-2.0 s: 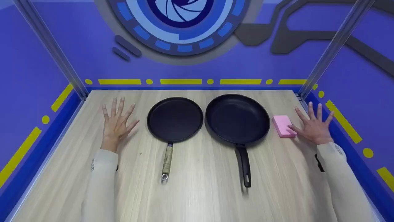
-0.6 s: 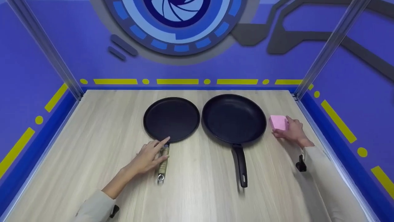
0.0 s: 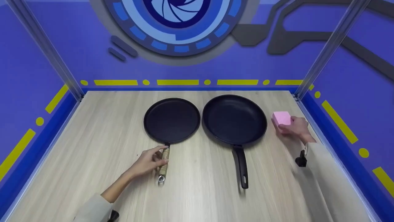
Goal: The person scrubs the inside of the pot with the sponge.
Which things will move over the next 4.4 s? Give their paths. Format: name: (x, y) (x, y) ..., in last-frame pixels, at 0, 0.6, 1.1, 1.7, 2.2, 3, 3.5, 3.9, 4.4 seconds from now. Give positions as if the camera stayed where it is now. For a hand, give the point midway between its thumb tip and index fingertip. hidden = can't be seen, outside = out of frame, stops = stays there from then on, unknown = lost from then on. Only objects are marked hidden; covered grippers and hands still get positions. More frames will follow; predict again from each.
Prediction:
pink sponge: (282, 120) (254, 101) (196, 114) (181, 130) (175, 133) (157, 129) (157, 129) (153, 120) (156, 112)
right hand: (286, 124) (259, 104) (203, 119) (188, 133) (183, 137) (159, 136) (160, 138) (154, 132) (160, 119)

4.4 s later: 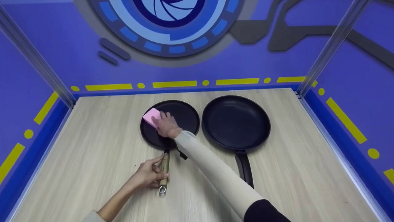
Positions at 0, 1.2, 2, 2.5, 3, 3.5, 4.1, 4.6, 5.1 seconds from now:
pink sponge: (153, 118) (183, 112) (180, 126) (176, 130) (176, 132) (161, 139) (152, 124) (165, 110) (152, 124)
right hand: (157, 125) (188, 122) (188, 134) (184, 139) (184, 141) (168, 145) (158, 129) (169, 117) (159, 133)

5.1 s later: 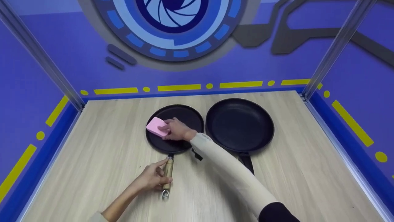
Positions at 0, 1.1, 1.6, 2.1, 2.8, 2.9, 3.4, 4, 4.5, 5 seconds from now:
pink sponge: (157, 127) (161, 137) (162, 138) (162, 139) (182, 117) (179, 120) (167, 139) (177, 132) (181, 127) (183, 131)

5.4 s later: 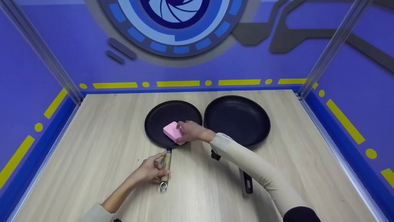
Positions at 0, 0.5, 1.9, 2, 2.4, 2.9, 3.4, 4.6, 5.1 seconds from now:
pink sponge: (173, 131) (193, 114) (229, 118) (229, 118) (229, 118) (221, 112) (237, 104) hidden (252, 140)
left hand: (171, 164) (170, 164) (235, 162) (241, 163) (253, 167) stops
right hand: (180, 136) (198, 118) (233, 124) (233, 124) (234, 124) (226, 118) (240, 113) unknown

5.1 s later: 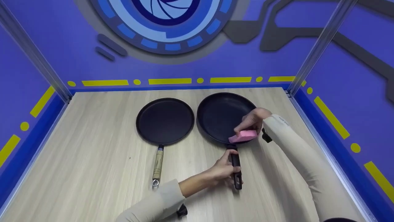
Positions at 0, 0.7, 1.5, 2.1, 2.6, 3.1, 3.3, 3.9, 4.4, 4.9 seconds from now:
pink sponge: (243, 136) (209, 119) (226, 105) (211, 118) (211, 125) (225, 106) (222, 108) (216, 117) (218, 118) (223, 116)
right hand: (243, 137) (212, 119) (226, 106) (214, 123) (216, 130) (228, 114) (226, 114) (222, 121) (224, 124) (228, 121)

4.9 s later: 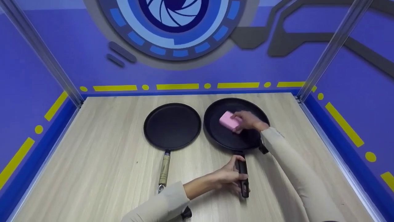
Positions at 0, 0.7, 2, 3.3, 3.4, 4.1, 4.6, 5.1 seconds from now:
pink sponge: (230, 121) (223, 135) hidden (241, 133) (239, 135) (221, 111) (250, 107) (265, 132)
right hand: (235, 127) (230, 141) unknown

